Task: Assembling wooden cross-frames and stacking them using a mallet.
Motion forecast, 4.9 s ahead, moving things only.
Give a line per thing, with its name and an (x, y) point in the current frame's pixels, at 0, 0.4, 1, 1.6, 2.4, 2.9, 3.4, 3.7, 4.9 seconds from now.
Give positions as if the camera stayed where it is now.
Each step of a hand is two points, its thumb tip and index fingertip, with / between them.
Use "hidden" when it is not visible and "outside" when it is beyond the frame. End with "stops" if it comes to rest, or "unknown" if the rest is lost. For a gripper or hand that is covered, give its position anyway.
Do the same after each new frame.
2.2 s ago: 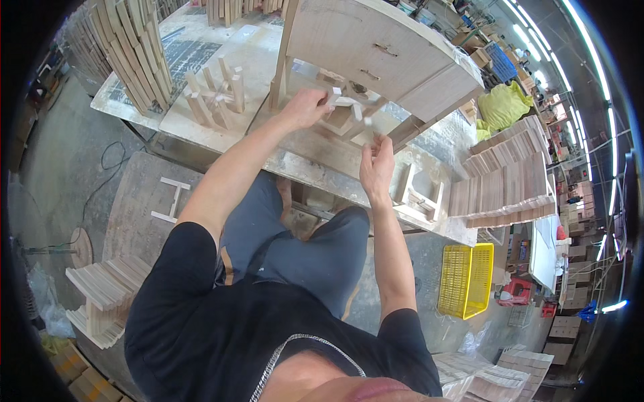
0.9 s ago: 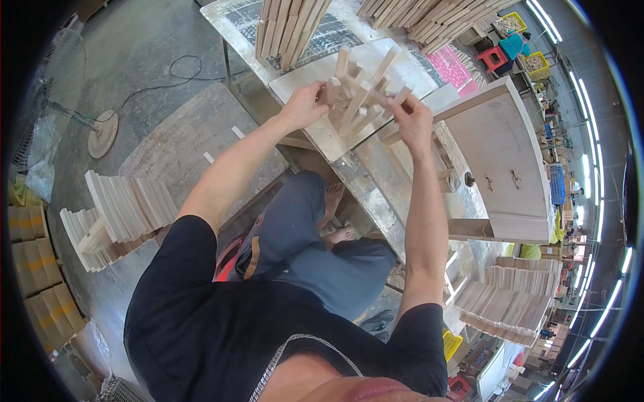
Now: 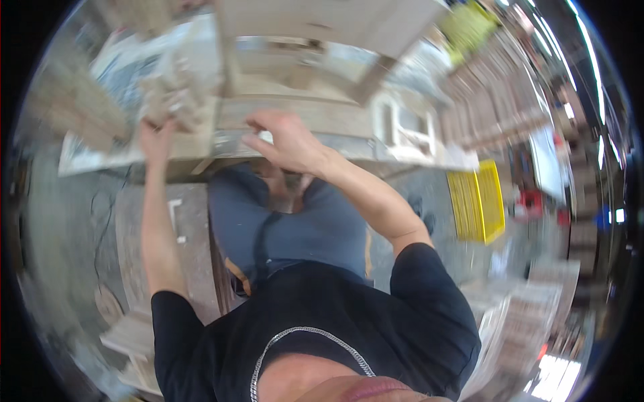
H-shaped wooden piece: (176, 221) (176, 221) (176, 207) (186, 216) (298, 172) (296, 136) (303, 62) (299, 67) (283, 92)
H-shaped wooden piece: (411, 133) (411, 133) (431, 138) (255, 176) (297, 180) (305, 143) (324, 66) (322, 71) (239, 107)
left hand: (169, 119)/(153, 115) (173, 125)/(164, 120) (170, 215)/(164, 217) (188, 256)/(183, 249) (288, 200)/(290, 198) (287, 169)/(285, 158) (297, 73)/(283, 73) (294, 69)/(280, 70) (166, 115)/(145, 114)
right hand: (253, 138)/(252, 121) (430, 150)/(433, 139) (434, 154)/(440, 149) (277, 189)/(275, 185) (319, 192)/(313, 190) (331, 136)/(313, 152) (348, 61)/(338, 64) (350, 121)/(351, 117) (285, 105)/(279, 87)

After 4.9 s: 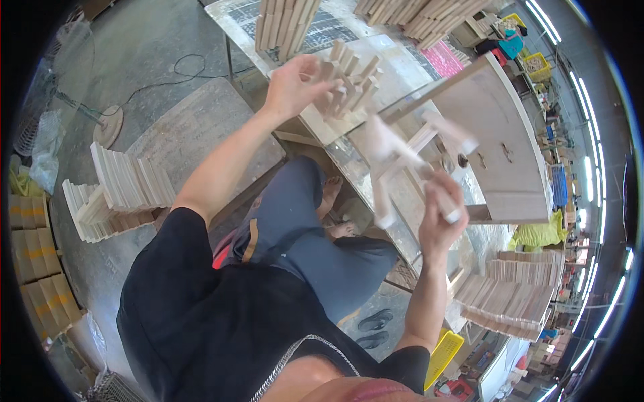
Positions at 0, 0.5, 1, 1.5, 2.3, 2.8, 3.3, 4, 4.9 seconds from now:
H-shaped wooden piece: (413, 166) (367, 64) (360, 69) (357, 83) hidden hidden hidden hidden hidden
H-shaped wooden piece: (408, 156) (372, 67) (368, 71) (365, 89) hidden hidden hidden hidden hidden
H-shaped wooden piece: hidden hidden hidden hidden hidden hidden (357, 197) (397, 269) (408, 216)
H-shaped wooden piece: (456, 281) (456, 281) (456, 281) (456, 281) (456, 281) (456, 281) (451, 271) (394, 242) (407, 219)
left hand: (339, 90)/(323, 68) (330, 101)/(328, 79) (332, 103)/(328, 81) (345, 106)/(328, 71) (90, 196)/(82, 177) (61, 163)/(59, 147) (339, 211)/(349, 202) (375, 268)/(382, 258) (391, 206)/(389, 208)
right hand: (425, 183)/(434, 171) (397, 66)/(400, 74) (383, 71)/(392, 82) (391, 81)/(392, 94) (333, 157)/(338, 153) (453, 274)/(459, 268) (445, 288)/(451, 285) (387, 274)/(403, 259) (415, 234)/(406, 233)

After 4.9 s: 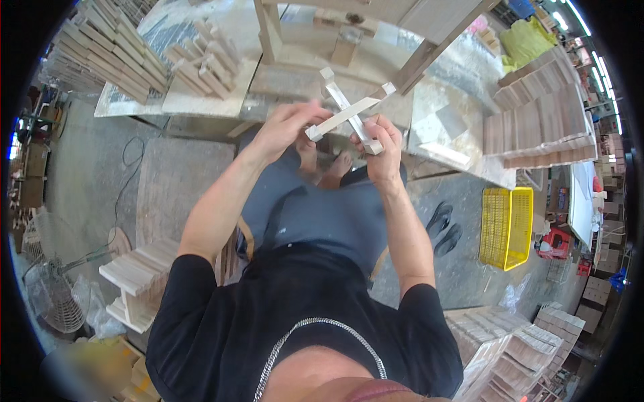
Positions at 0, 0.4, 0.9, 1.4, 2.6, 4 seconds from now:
H-shaped wooden piece: (350, 112) (344, 48) (337, 41) (342, 38) (218, 12) (221, 28)
H-shaped wooden piece: (351, 115) (358, 55) (351, 51) (357, 46) (212, 7) (220, 28)
left hand: (321, 116)/(329, 119) (329, 59)/(321, 57) (326, 43)/(317, 41) (328, 40)/(316, 39) (218, 84)/(182, 75) (224, 82)/(199, 68)
right hand: (373, 122)/(363, 128) (384, 50)/(364, 58) (382, 101)/(387, 99) (388, 145)/(393, 139) (254, 2)/outside (241, 6)/(254, 11)

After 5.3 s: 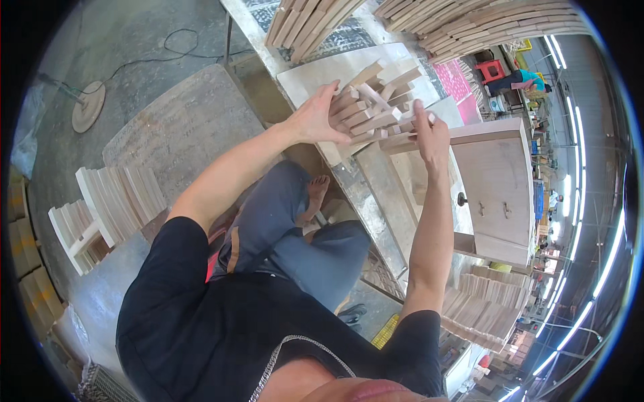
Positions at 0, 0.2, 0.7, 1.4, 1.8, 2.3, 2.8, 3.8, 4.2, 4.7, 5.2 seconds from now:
short nested stack of wooden cross-frames: (364, 111) (364, 111) (373, 111) (368, 106) (358, 90) (359, 93) (373, 110) stops
left hand: (349, 137)/(338, 84) (368, 137)/(350, 66) (371, 133)/(360, 58) (350, 111)/(349, 64) (338, 92)/(329, 58) (334, 95)/(327, 60) (312, 79)/(303, 47) (268, 135)/(269, 114) (262, 137)/(264, 118) (259, 129)/(259, 113) (261, 126)/(259, 111)
right hand: (414, 107)/(416, 119) (420, 105)/(421, 115) (402, 105)/(407, 116) (404, 105)/(400, 104) (397, 102)/(398, 107) (382, 105)/(381, 105) (343, 229)/(377, 211) (407, 277)/(417, 278) (408, 279)/(419, 276) (413, 316)/(408, 307) (414, 311)/(413, 307)

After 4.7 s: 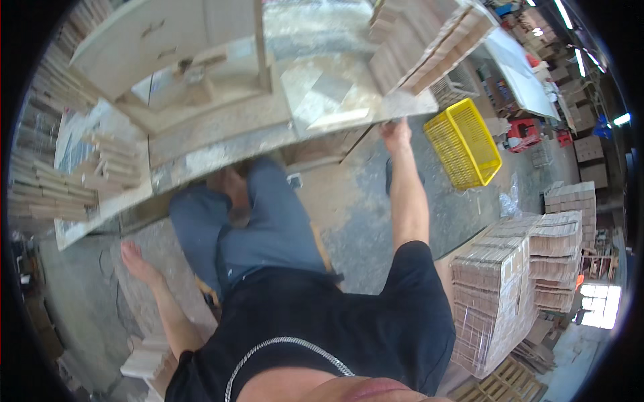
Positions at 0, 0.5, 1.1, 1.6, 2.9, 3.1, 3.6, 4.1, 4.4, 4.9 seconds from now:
left hand: (126, 250)/(124, 243) (124, 249)/(122, 242) (122, 274)/(119, 267) (126, 256)/(123, 246) (224, 338)/(229, 334) (179, 282)/(175, 281) (134, 183)/(104, 184) (136, 197)/(110, 192) (135, 193)/(111, 190) (121, 188)/(105, 186)
right hand: (404, 117)/(390, 118) (396, 114)/(392, 113) (405, 115)/(397, 116) (385, 129)/(357, 117) (156, 275)/(159, 277) (162, 228)/(166, 228) (157, 172)/(147, 141) (146, 187)/(143, 150) (148, 191)/(147, 154) (141, 184)/(134, 156)

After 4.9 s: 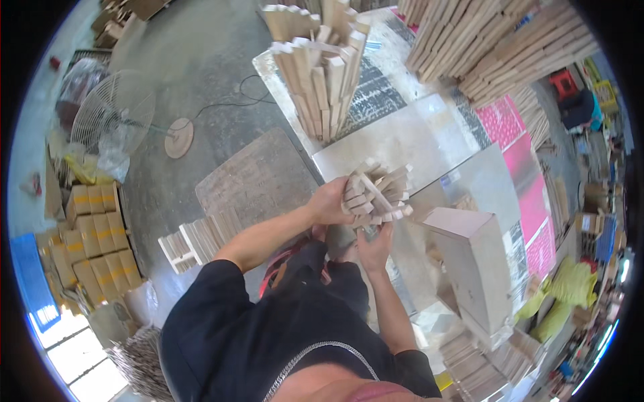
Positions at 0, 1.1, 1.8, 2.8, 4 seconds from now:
short nested stack of wooden cross-frames: (377, 195) outside outside (280, 3) outside
left hand: (357, 217)/(351, 179) outside outside (238, 3)/outside (262, 3)/outside
right hand: (363, 230)/(385, 213) (310, 92)/(361, 49) (313, 92)/(350, 54) (315, 94)/(353, 58) (321, 103)/(366, 47)

